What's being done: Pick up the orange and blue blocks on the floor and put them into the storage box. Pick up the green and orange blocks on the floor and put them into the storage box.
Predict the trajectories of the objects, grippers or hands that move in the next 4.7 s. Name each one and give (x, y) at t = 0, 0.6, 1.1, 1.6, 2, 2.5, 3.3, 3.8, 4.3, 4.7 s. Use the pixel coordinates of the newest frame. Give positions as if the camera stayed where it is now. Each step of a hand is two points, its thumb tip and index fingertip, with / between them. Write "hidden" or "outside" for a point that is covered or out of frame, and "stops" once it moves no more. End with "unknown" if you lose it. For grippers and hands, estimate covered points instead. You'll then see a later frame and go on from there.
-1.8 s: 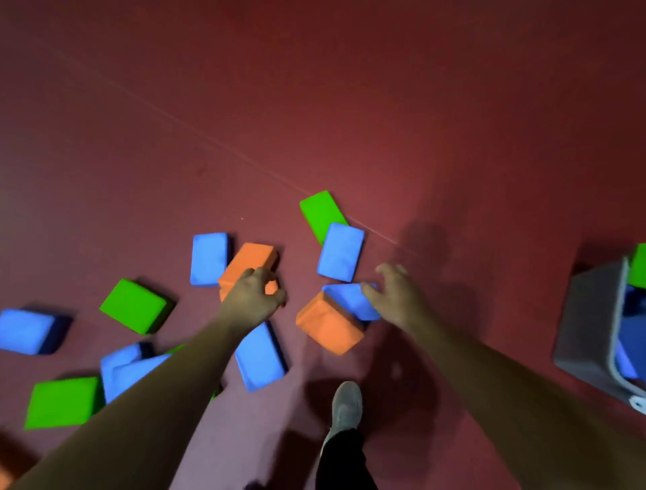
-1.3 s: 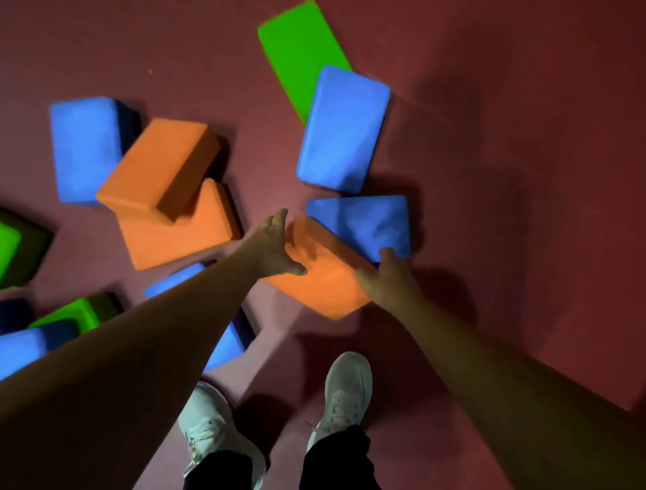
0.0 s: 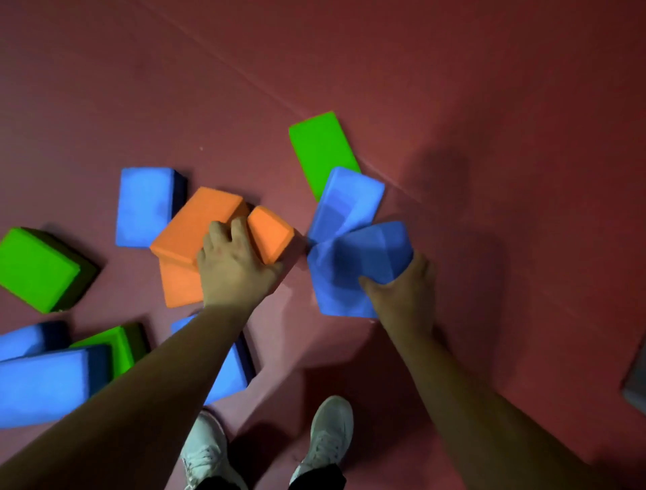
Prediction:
orange foam block: (271, 240) hidden hidden hidden hidden outside outside outside outside outside
blue foam block: (358, 268) hidden hidden hidden hidden outside outside stops

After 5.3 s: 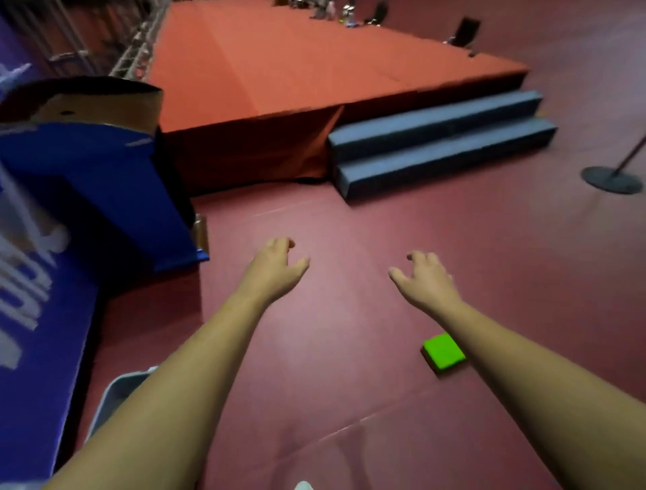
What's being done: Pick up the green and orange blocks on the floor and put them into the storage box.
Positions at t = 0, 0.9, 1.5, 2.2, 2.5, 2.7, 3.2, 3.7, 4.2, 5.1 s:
green foam block: (444, 352) (444, 352) (444, 352) (479, 327) (499, 327) (496, 336) (518, 302) (594, 210) outside hidden
orange foam block: hidden (539, 359) (539, 359) (539, 359) (536, 363) (535, 372) (558, 324) outside outside hidden
left hand: (303, 258)/(291, 247) (496, 254)/(489, 252) (466, 327)/(461, 325) (481, 324)/(475, 316) (506, 328)/(495, 318) (504, 337)/(492, 326) (526, 303)/(514, 293) (603, 205)/(588, 197) outside unknown
right hand: (391, 269)/(408, 259) (544, 271)/(555, 279) (481, 342)/(483, 351) (502, 341)/(496, 346) (534, 367)/(547, 379) (528, 371)/(541, 394) (553, 330)/(571, 344) (641, 243)/outside outside unknown

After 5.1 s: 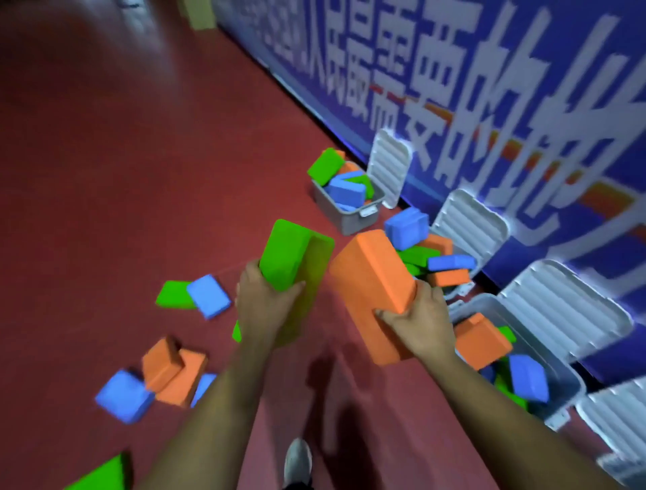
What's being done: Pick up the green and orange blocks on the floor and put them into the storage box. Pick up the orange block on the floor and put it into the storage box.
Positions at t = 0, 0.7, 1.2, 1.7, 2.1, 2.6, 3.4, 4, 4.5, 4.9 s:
green foam block: (295, 273) (498, 291) (504, 296) (476, 312) (493, 324) (484, 322) (466, 319) (466, 319) hidden hidden
orange foam block: (376, 293) (571, 352) (562, 325) (537, 336) (544, 329) (544, 329) (544, 329) hidden hidden hidden
left hand: (306, 282)/(268, 268) (520, 296)/(502, 265) (526, 294)/(505, 275) (499, 303)/(482, 296) (495, 299)/(487, 307) (486, 309)/(478, 308) (533, 228)/(523, 235) (342, 173)/(332, 176) (53, 291)/(48, 297) (24, 344)/(22, 350)
right hand: (376, 312)/(412, 289) (564, 361)/(605, 384) (556, 334)/(584, 344) (528, 332)/(534, 342) (519, 308)/(525, 309) (510, 304)/(511, 305) (567, 256)/(576, 263) (411, 164)/(419, 163) (170, 220)/(185, 209) (103, 264)/(115, 256)

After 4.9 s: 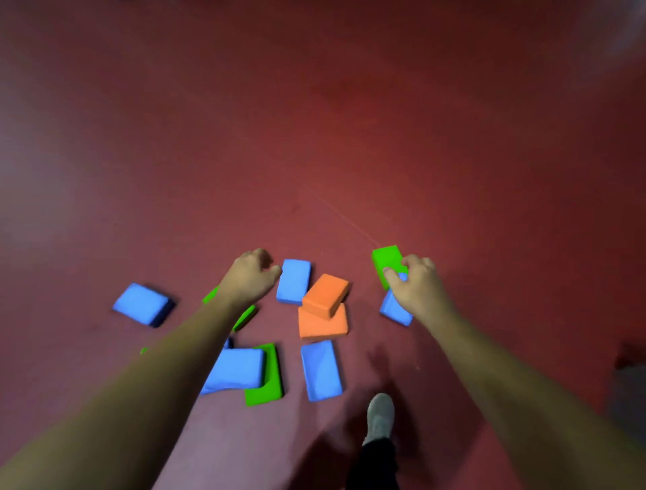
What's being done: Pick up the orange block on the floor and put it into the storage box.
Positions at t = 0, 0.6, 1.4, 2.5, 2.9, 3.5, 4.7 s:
orange foam block: (326, 295) (326, 295) (325, 294) (270, 299) (247, 217) (162, 204) hidden
orange foam block: (323, 323) (323, 323) (323, 323) (313, 292) (305, 224) (271, 189) hidden
left hand: (275, 269)/(271, 268) (316, 294)/(311, 297) (307, 296)/(303, 302) (279, 308)/(260, 310) (250, 234)/(224, 228) (182, 228)/(115, 238) unknown
right hand: (386, 272)/(401, 269) (353, 292)/(360, 294) (323, 298)/(332, 302) (317, 296)/(336, 284) (310, 233)/(335, 212) (282, 198)/(306, 149) unknown

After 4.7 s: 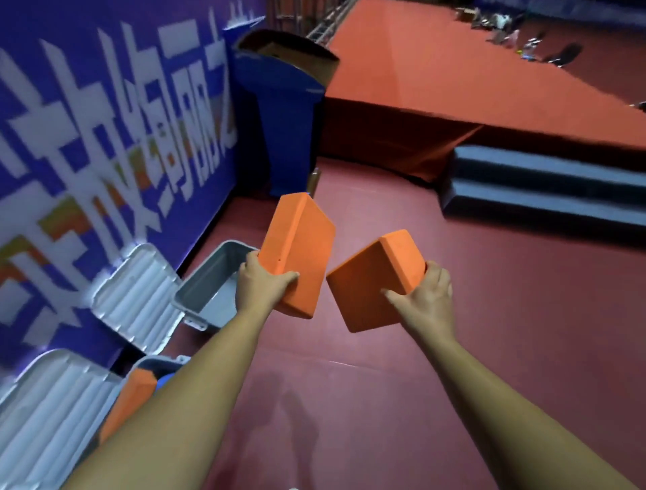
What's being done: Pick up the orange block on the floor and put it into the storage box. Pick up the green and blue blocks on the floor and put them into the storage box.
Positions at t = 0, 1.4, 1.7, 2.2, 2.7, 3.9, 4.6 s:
orange foam block: (298, 253) (91, 456) (87, 453) (100, 466) (91, 468) (121, 319) hidden
orange foam block: (376, 281) (148, 377) (135, 401) (122, 407) (125, 407) (150, 333) hidden
left hand: (298, 274)/(265, 257) (106, 456)/outside (100, 457)/(69, 489) (118, 475)/(82, 476) (114, 462)/(85, 476) (162, 188)/(151, 184) (494, 283)/(494, 275)
right hand: (385, 289)/(426, 264) (164, 375)/(159, 357) (150, 395)/(143, 378) (128, 401)/(132, 378) (128, 394)/(138, 371) (221, 170)/(238, 164) (557, 376)/(580, 392)

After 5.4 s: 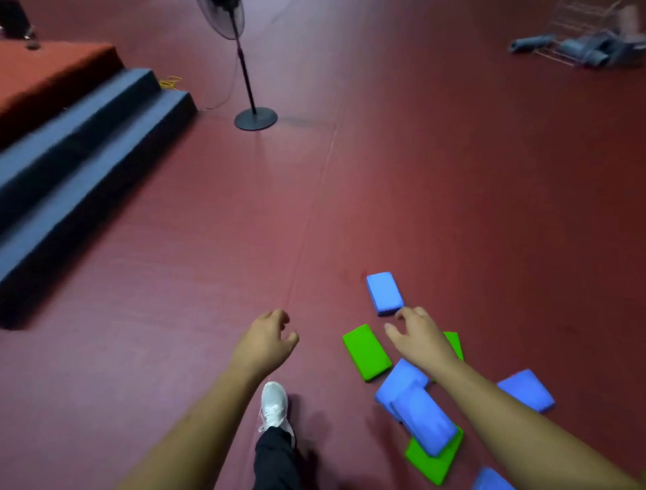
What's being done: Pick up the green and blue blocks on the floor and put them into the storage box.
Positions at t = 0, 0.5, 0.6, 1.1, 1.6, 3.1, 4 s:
green foam block: (367, 352) (367, 352) (367, 352) (368, 343) (374, 342) (410, 309) (539, 192)
blue foam block: (400, 382) (400, 382) (400, 382) (400, 382) (400, 382) (429, 338) (576, 270)
left hand: (291, 333)/(287, 325) (377, 271)/(372, 271) (383, 284)/(378, 286) (362, 350)/(353, 348) (373, 346)/(360, 336) (405, 321)/(399, 305) (512, 210)/(501, 188)
right hand: (387, 328)/(396, 323) (402, 320)/(412, 326) (401, 326)/(410, 331) (382, 352)/(390, 352) (386, 357)/(385, 364) (427, 341)/(447, 344) (562, 273)/(628, 299)

